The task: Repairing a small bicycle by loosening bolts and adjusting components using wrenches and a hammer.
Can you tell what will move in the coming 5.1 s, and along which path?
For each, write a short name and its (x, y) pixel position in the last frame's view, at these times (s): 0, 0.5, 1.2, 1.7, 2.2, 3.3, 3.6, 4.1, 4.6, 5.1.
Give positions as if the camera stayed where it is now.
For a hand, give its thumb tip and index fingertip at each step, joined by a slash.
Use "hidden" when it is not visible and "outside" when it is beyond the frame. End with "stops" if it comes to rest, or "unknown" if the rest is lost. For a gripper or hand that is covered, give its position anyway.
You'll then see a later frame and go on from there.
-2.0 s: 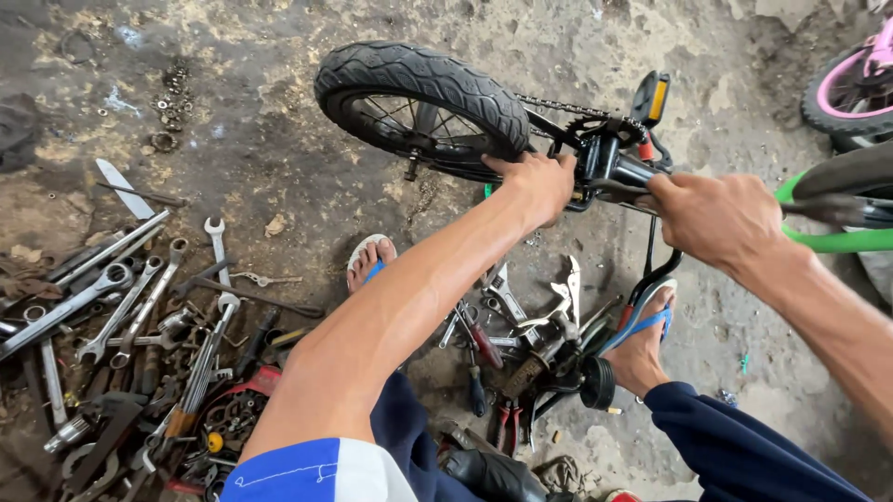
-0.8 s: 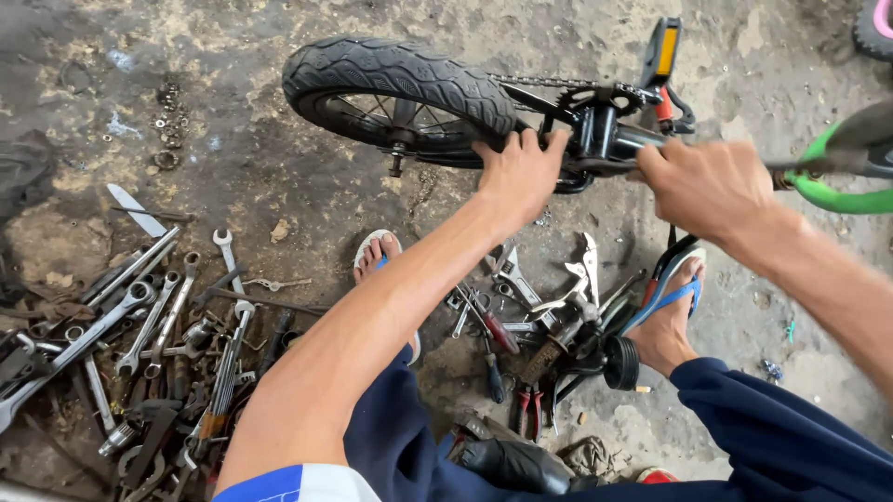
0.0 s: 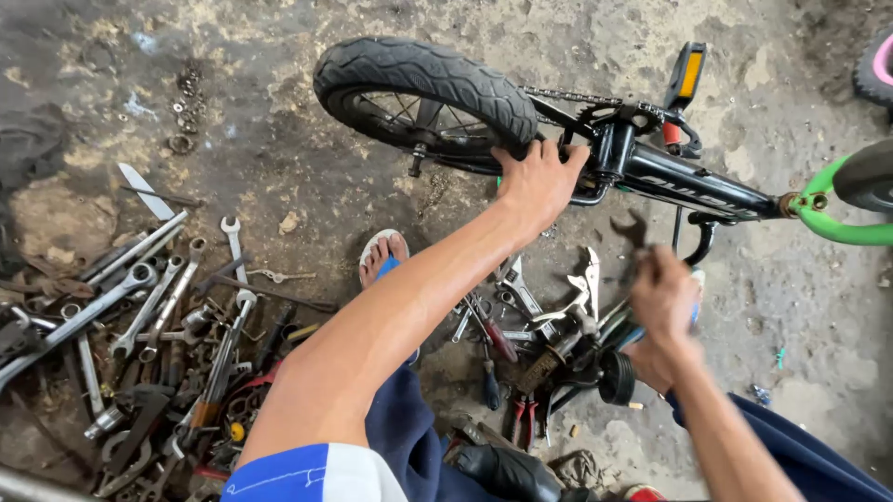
large rusty open-end wrench: (642, 258) (731, 178) (735, 213) (737, 235) (718, 153) (722, 235) (757, 187) (740, 176) (636, 207) (577, 256)
right hand: (638, 247)/(635, 257) (657, 180)/(682, 180) (525, 227)/(514, 228) (674, 213)/(685, 221) (657, 172)/(665, 186) (674, 216)/(686, 225) (663, 180)/(684, 180) (660, 182)/(677, 176) (618, 203)/(618, 202) (575, 237)/(565, 250)

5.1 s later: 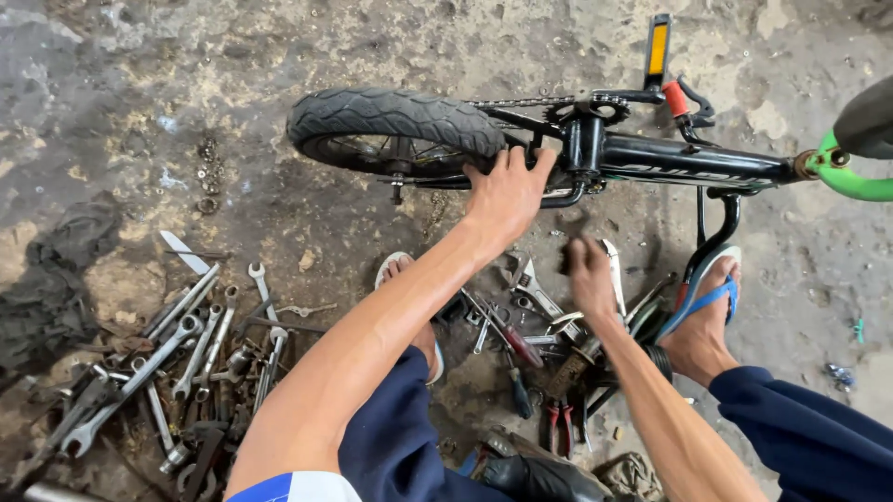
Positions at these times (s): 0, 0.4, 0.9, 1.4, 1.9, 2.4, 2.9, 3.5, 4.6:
large rusty open-end wrench: (575, 255) (692, 188) (688, 167) (593, 198) (579, 257) (710, 177) (739, 149) (579, 248) (653, 326)
small black bicycle with green fork: (596, 151) (592, 151) (588, 147) (606, 144) (603, 148) (597, 151) (601, 149) (608, 150) (614, 148)
left hand: (528, 177)/(536, 154) (525, 182)/(540, 151) (535, 176)/(543, 152) (535, 171)/(545, 153) (533, 166)/(543, 150) (528, 174)/(540, 154) (521, 195)/(540, 166) (513, 213)/(530, 166) (512, 202)/(506, 185)
right hand: (569, 237)/(562, 251) (639, 171)/(662, 178) (637, 179)/(653, 170) (589, 208)/(579, 206) (574, 247)/(570, 249) (637, 176)/(650, 176) (645, 169)/(647, 169) (542, 221)/(534, 228) (584, 175)/(562, 185)

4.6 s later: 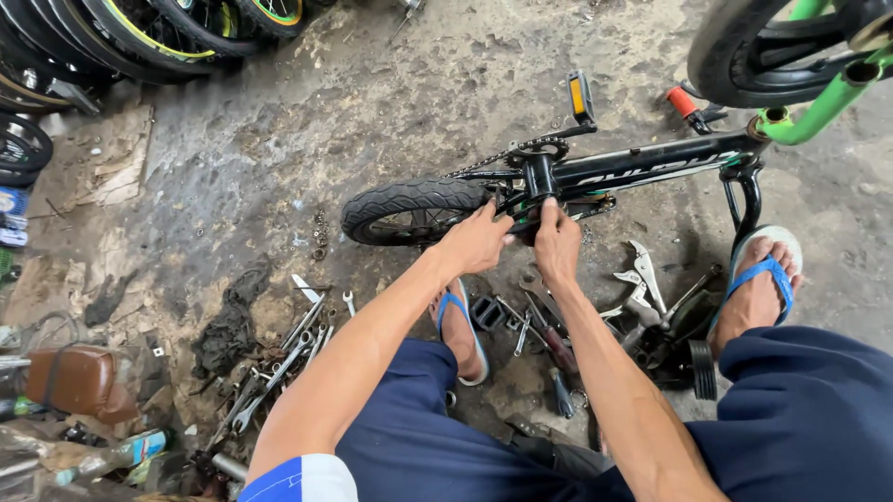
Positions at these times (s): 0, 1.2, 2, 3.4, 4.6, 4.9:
left hand: (507, 237)/(505, 225) (510, 242)/(510, 228) (507, 245)/(508, 228) (496, 245)/(499, 230) (454, 278)/(459, 275) (492, 264)/(498, 249)
right hand: (546, 203)/(539, 216) (545, 202)/(547, 215) (548, 205)/(535, 220) (540, 219)/(527, 232) (549, 292)/(555, 293) (554, 242)/(551, 236)

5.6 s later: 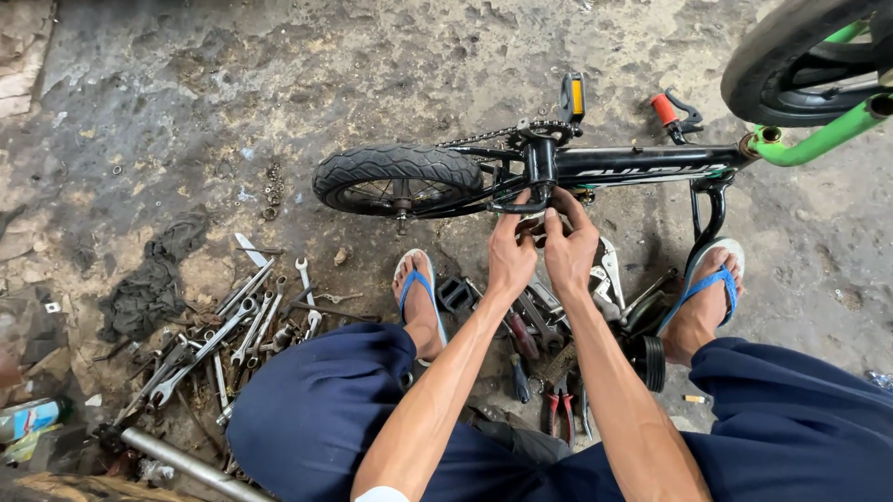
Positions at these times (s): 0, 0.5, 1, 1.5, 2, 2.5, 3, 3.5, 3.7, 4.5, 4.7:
red-handled screwdriver: (519, 330) (519, 330) (519, 330) (519, 330) (519, 330) (521, 313) (566, 255) (568, 212) (567, 211) (571, 210) (567, 202)
left hand: (522, 236)/(528, 191) (522, 238)/(527, 191) (519, 234)/(527, 201) (513, 228)/(526, 204) (470, 211)/(478, 186) (509, 206)/(522, 195) (506, 201)/(523, 191) (500, 198)/(520, 191) (501, 197)/(520, 190) (509, 197)/(522, 183) (512, 197)/(522, 184)
right hand: (550, 212)/(554, 190) (550, 211)/(552, 187) (553, 206)/(554, 195) (547, 206)/(546, 198) (548, 212)/(548, 204) (527, 303)/(533, 302) (556, 260)/(556, 252) (562, 219)/(563, 189) (562, 216)/(563, 186) (571, 222)/(565, 194) (576, 219)/(562, 194)

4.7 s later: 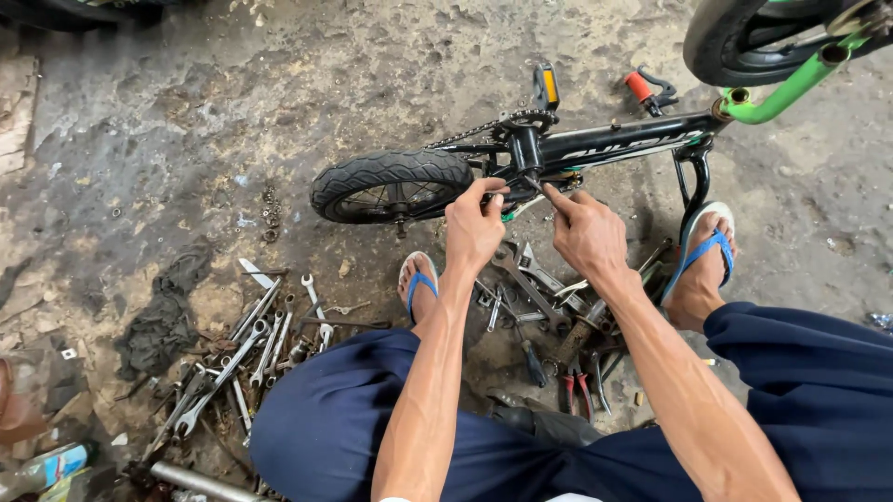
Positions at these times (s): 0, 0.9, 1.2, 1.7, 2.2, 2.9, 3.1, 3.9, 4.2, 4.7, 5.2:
red-handled screwdriver: (550, 198) (544, 218) (573, 267) stops
left hand: (495, 199)/(504, 185) (499, 203)/(510, 192) (499, 201)/(506, 198) (499, 197)/(492, 195) (495, 209)/(489, 204) (498, 213)/(490, 210) (501, 214)/(490, 211) stops
right hand: (561, 214)/(545, 191) (544, 226)/(541, 210) (548, 222)/(548, 219) (538, 162)/(535, 173) (533, 167)/(530, 179) (529, 171)/(527, 179) (539, 171)/(528, 182) (540, 176)/(534, 187) (548, 181)/(521, 193) (537, 177)/(528, 191) (537, 178)/(530, 194)

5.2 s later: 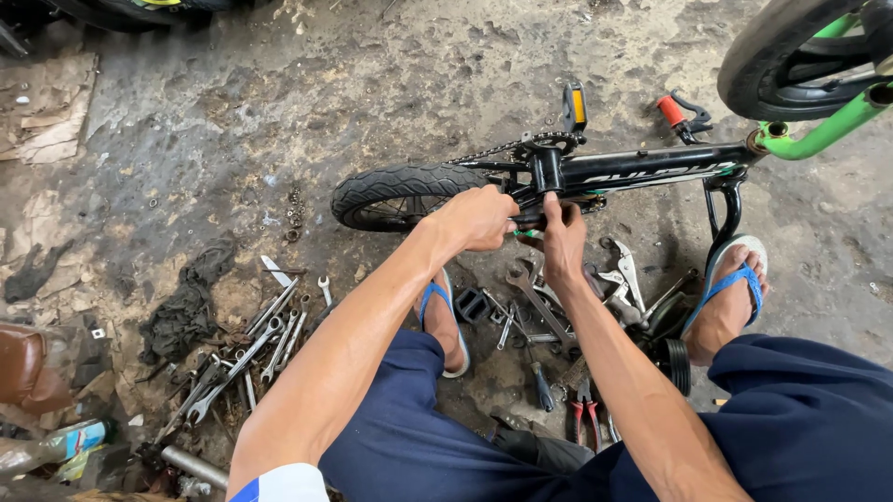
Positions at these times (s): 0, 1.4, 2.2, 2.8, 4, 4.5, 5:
right hand: (550, 189)/(544, 205) (555, 186)/(540, 200) (569, 192)/(531, 202) (561, 194)/(529, 205) (556, 189)/(544, 203) (557, 191)/(535, 201) (564, 193)/(528, 199)

